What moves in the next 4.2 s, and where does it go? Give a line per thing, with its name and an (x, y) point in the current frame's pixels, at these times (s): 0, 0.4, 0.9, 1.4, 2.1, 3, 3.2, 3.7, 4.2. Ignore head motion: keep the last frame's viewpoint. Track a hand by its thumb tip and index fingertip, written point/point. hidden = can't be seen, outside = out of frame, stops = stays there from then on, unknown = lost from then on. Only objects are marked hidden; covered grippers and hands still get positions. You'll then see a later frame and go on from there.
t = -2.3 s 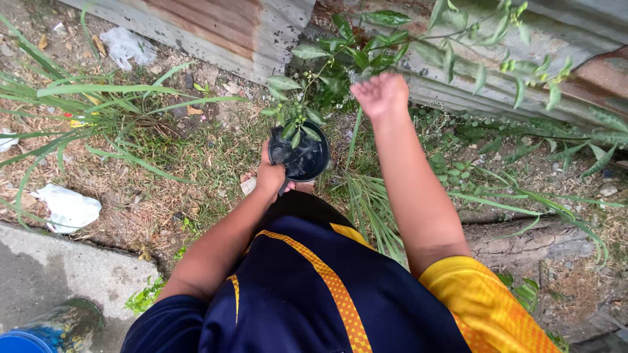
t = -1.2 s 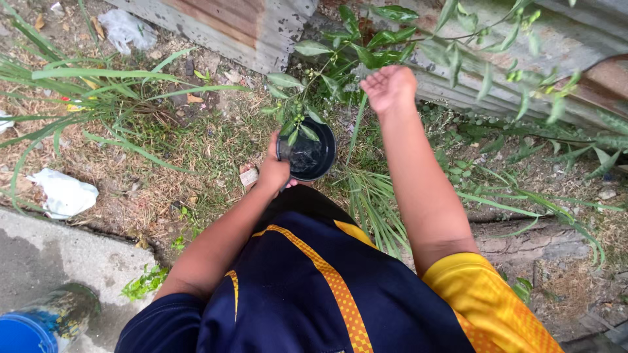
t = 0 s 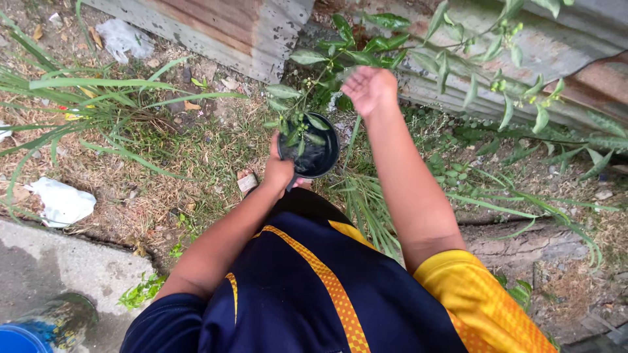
black plastic water dipper: (308, 146) (310, 142) (329, 142) (312, 134) (330, 128) (343, 125) (327, 117) (315, 105) (338, 123)
left hand: (292, 159)/(280, 130) (293, 158)/(275, 128) (306, 157)/(295, 127) (296, 153)/(280, 121) (314, 141)/(307, 126) (318, 136)/(308, 98) (314, 131)/(296, 100) (301, 124)/(286, 95) (325, 135)/(323, 93)
right hand: (370, 70)/(359, 68) (341, 121)/(334, 117) (336, 126)/(322, 126) (365, 90)/(357, 87) (339, 106)/(337, 104) (332, 115)/(330, 123) (341, 104)/(335, 102) (392, 59)/(381, 54) (340, 107)/(326, 104)

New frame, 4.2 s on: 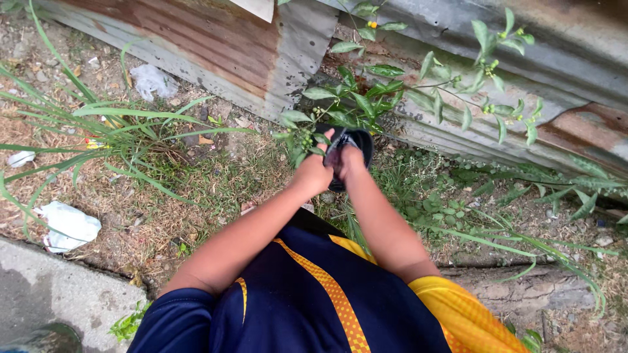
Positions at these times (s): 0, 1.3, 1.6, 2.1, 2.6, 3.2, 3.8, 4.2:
black plastic water dipper: (341, 155) (332, 143) (316, 115) (320, 126) (332, 107) (320, 110) (333, 90) (268, 100)
left hand: (329, 166)/(329, 129) (330, 160)/(321, 118) (310, 139)/(278, 107) (314, 148)/(290, 109) (332, 138)/(306, 87) (321, 140)/(292, 93) (331, 125)/(298, 77) (264, 129)/(229, 104)
right hand: (343, 144)/(330, 140) (364, 139)/(349, 141) (395, 95)/(382, 95) (369, 153)/(364, 151) (373, 117)/(358, 111) (366, 151)/(358, 149) (382, 102)/(368, 95) (314, 162)/(323, 159)

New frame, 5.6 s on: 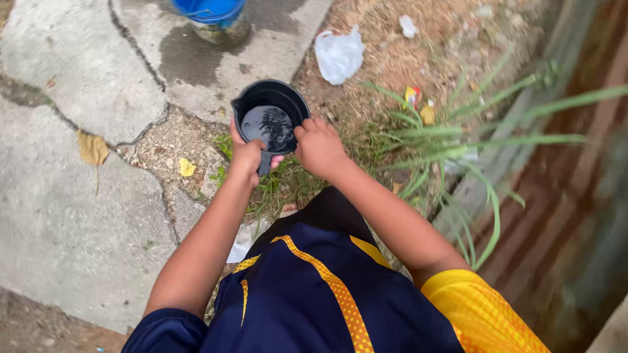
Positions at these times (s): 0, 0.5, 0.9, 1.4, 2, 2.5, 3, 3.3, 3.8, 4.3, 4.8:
black plastic water dipper: (271, 119) (271, 72) (244, 28) outside outside outside outside outside (202, 2) outside outside
left hand: (263, 145)/(232, 118) (276, 102)/(241, 91) (253, 54)/(214, 53) outside outside outside outside outside (216, 15)/outside outside outside
right hand: (300, 150)/(299, 137) (311, 101)/(304, 97) (275, 63)/(277, 58) outside outside outside outside outside outside outside outside

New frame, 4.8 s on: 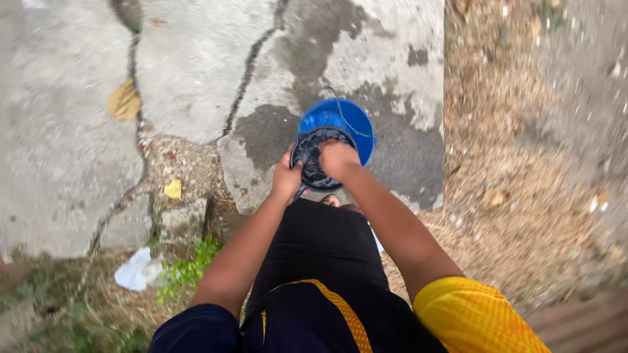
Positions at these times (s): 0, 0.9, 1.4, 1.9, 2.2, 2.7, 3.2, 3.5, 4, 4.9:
black plastic water dipper: (323, 159) (10, 256) outside outside outside outside outside outside outside outside
left hand: (300, 163)/(297, 144) (32, 293)/outside outside outside outside outside outside outside outside outside
right hand: (323, 156)/(323, 150) (31, 243)/(38, 230) outside outside outside outside outside outside outside outside

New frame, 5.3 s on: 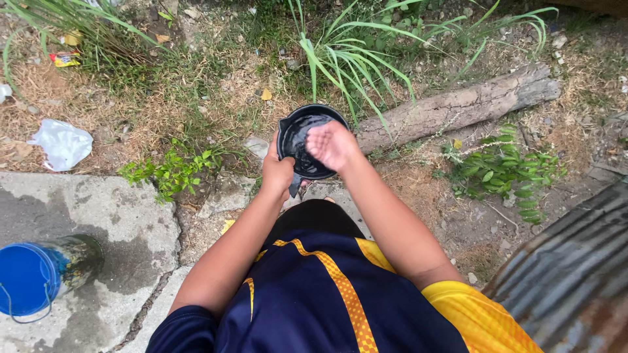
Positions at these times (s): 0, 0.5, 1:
black plastic water dipper: (313, 142) (268, 140) (335, 130)
left hand: (294, 158)/(282, 125) (256, 163)/(237, 132) (313, 152)/(296, 120)
right hand: (322, 127)/(311, 132) (330, 119)/(324, 122) (328, 120)/(325, 129)

